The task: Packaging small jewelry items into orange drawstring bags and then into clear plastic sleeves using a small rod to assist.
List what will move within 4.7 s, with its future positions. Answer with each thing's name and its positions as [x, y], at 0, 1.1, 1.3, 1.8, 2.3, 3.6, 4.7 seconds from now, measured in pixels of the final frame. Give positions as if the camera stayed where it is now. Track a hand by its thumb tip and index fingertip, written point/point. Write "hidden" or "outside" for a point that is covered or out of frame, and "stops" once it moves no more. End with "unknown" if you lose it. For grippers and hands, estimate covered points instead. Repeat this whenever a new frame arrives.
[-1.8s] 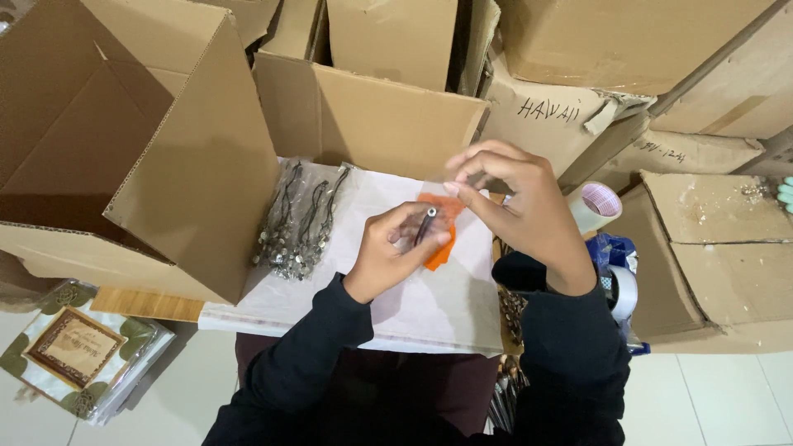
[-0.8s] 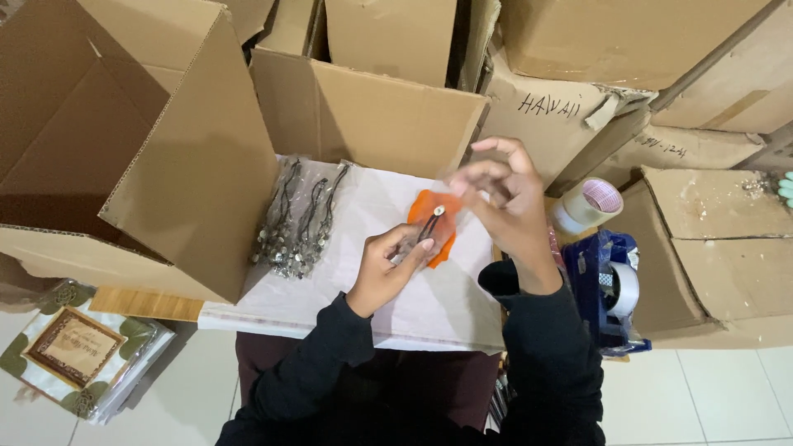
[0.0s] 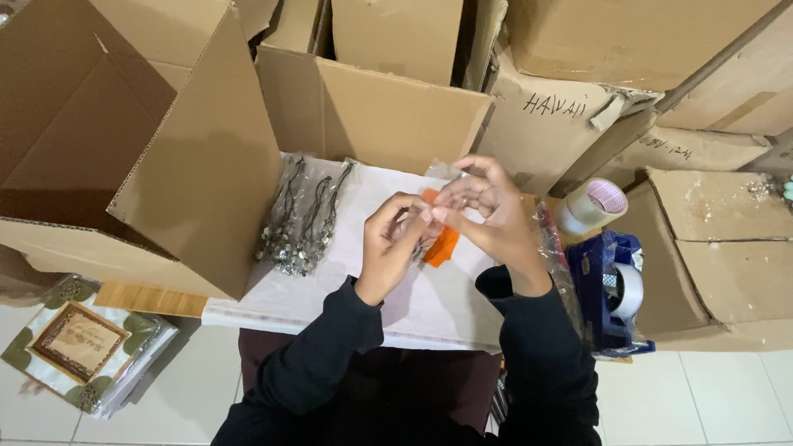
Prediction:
necklace in clear plastic sleeve: [425, 233] [410, 236] [411, 237] [417, 240] [413, 239] [397, 269] [398, 264]
left hand: [429, 213]/[432, 210] [403, 205]/[393, 193] [400, 207]/[413, 205] [412, 225]/[422, 207] [413, 222]/[406, 195] [388, 230]/[379, 217] [386, 223]/[380, 215]
right hand: [434, 216]/[455, 163] [432, 210]/[454, 188] [434, 206]/[428, 207] [428, 226]/[427, 210] [433, 224]/[464, 172] [676, 320]/[678, 320] [649, 340]/[642, 345]

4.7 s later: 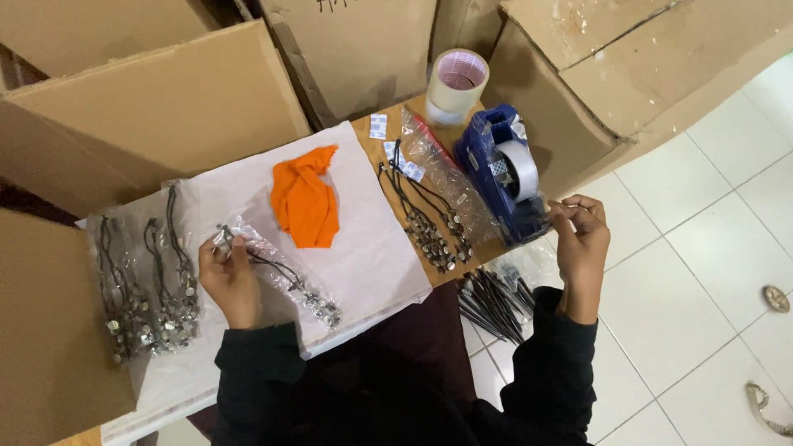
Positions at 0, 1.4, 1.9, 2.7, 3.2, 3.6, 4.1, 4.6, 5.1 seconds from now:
right hand: [555, 210]/[551, 217] [561, 230]/[556, 246] [557, 228]/[554, 246] [557, 230]/[558, 246] [557, 231]/[557, 247] [557, 230]/[557, 246] [552, 233]/[555, 246] [553, 232]/[553, 245] [550, 236]/[550, 251]

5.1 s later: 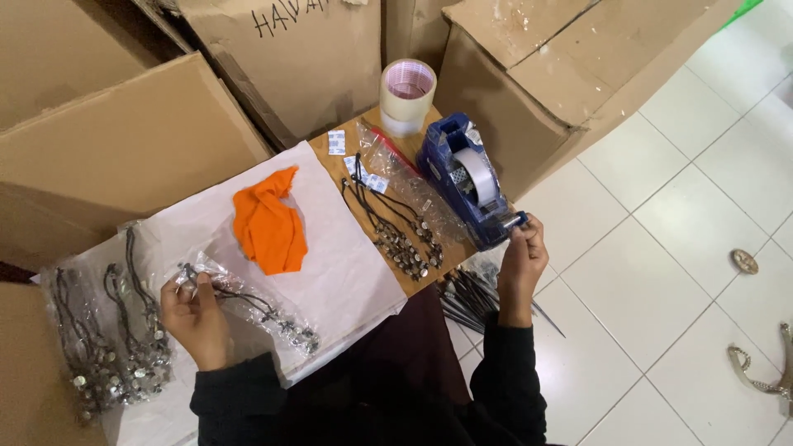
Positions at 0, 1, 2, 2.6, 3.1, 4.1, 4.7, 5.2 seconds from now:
left hand: [200, 278]/[185, 275] [206, 277]/[197, 272] [205, 280]/[201, 267] [207, 280]/[201, 266] [213, 279]/[200, 264] [210, 280]/[196, 260] [214, 276]/[205, 262] [226, 275]/[216, 265]
right hand: [513, 232]/[515, 247] [356, 286]/[369, 260] [236, 291]/[232, 286] [234, 284]/[232, 280] [289, 256]/[278, 260] [232, 283]/[233, 277] [222, 281]/[248, 239] [234, 292]/[244, 271]

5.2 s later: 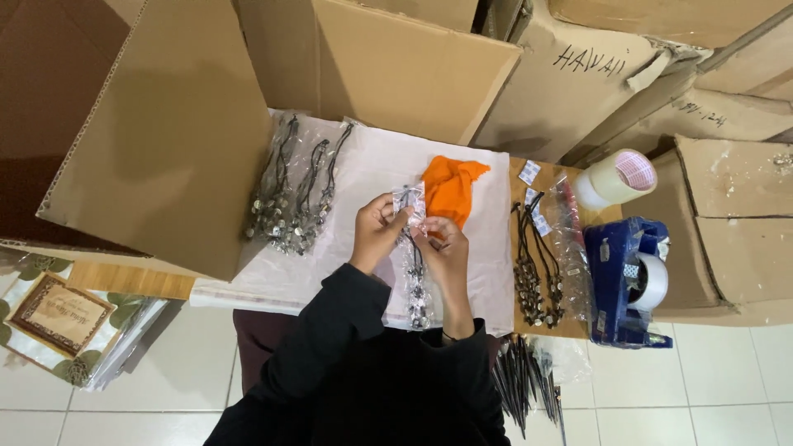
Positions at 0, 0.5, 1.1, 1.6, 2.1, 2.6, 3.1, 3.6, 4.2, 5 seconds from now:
necklace in clear plastic sleeve: [415, 256] [396, 238] [316, 214] [298, 173] [289, 174] [293, 176] stops
black cord necklace with silver beads: [550, 275] [550, 275] [550, 275] [550, 275] [550, 275] [550, 275] [548, 280] [571, 280] [536, 227] [479, 184]
left hand: [409, 211]/[408, 198] [382, 194]/[373, 178] [309, 233]/[296, 206] [304, 232]/[296, 201] [322, 223]/[305, 192] [347, 244]/[327, 202] [434, 266]/[432, 234] [420, 252]/[417, 237] [417, 253]/[413, 228] [402, 208]/[404, 191]
right hand: [413, 228]/[427, 218] [396, 271]/[395, 250] [315, 231]/[315, 208] [350, 270]/[356, 248] [535, 303]/[542, 287] [567, 305]/[574, 301] [563, 307]/[575, 303] [593, 299]/[600, 301] [565, 240]/[573, 232] [525, 174]/[539, 163]

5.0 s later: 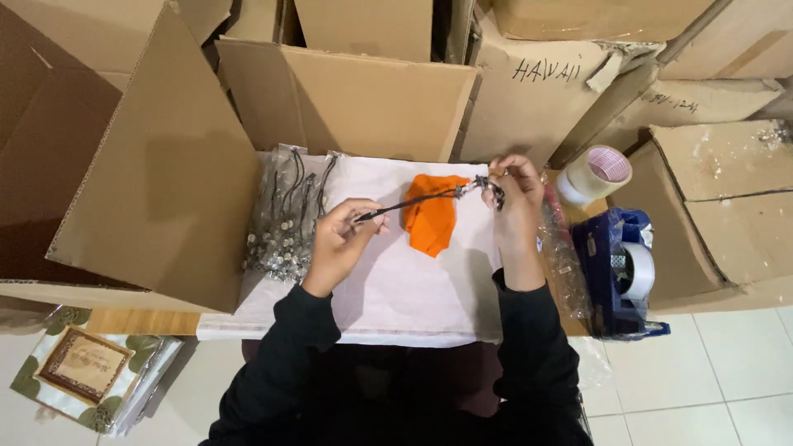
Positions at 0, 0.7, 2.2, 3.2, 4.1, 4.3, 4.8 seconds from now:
black cord necklace with silver beads: [456, 192] [412, 233] stops
left hand: [380, 220]/[380, 205] [414, 184]/[412, 174] [405, 188]/[411, 187] [409, 190]/[414, 188] [412, 192]/[415, 192] [410, 195]/[415, 194] [422, 203]/[419, 195]
right hand: [492, 177]/[502, 165] [432, 190]/[427, 182] [427, 190]/[419, 188] [422, 195]/[417, 198] [418, 192]/[412, 186] [420, 196]/[417, 187] [424, 196]/[432, 187]

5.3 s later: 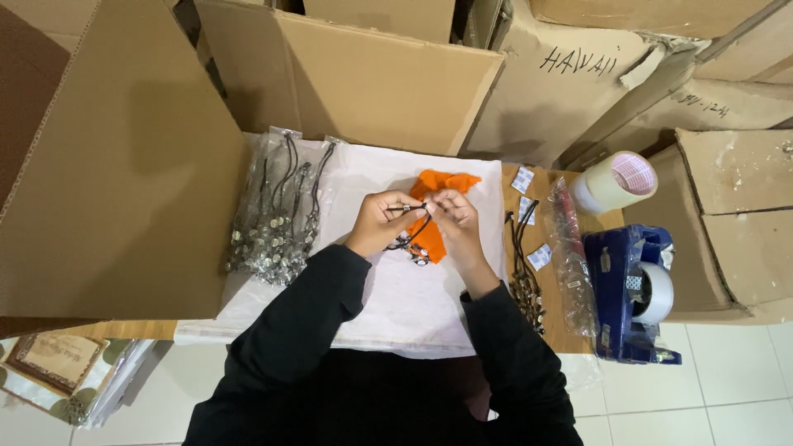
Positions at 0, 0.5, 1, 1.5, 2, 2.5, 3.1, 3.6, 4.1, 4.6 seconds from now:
black cord necklace with silver beads: [413, 244] [412, 243] [406, 247] [405, 252] [405, 258] [402, 262] [408, 263] [401, 264] [405, 262] [409, 254]
orange cloth: [435, 211] [435, 211] [435, 211] [429, 217] [429, 212] [426, 228] [435, 220] [424, 225] [438, 213] [445, 193]
left hand: [422, 211]/[425, 203] [422, 208]/[425, 202] [398, 182]/[402, 177] [378, 176]/[384, 172] [415, 203]/[420, 198] [424, 212]/[429, 217] [421, 213]/[426, 217] [415, 214]/[417, 218] [424, 210]/[424, 210] [418, 196]/[416, 197]
right hand: [431, 206]/[437, 199] [429, 205]/[434, 197] [430, 208]/[432, 197] [428, 206]/[428, 197] [440, 197]/[443, 182] [439, 202]/[433, 204] [451, 194]/[442, 205] [429, 199]/[424, 203] [450, 182]/[456, 176] [471, 182]/[477, 173]

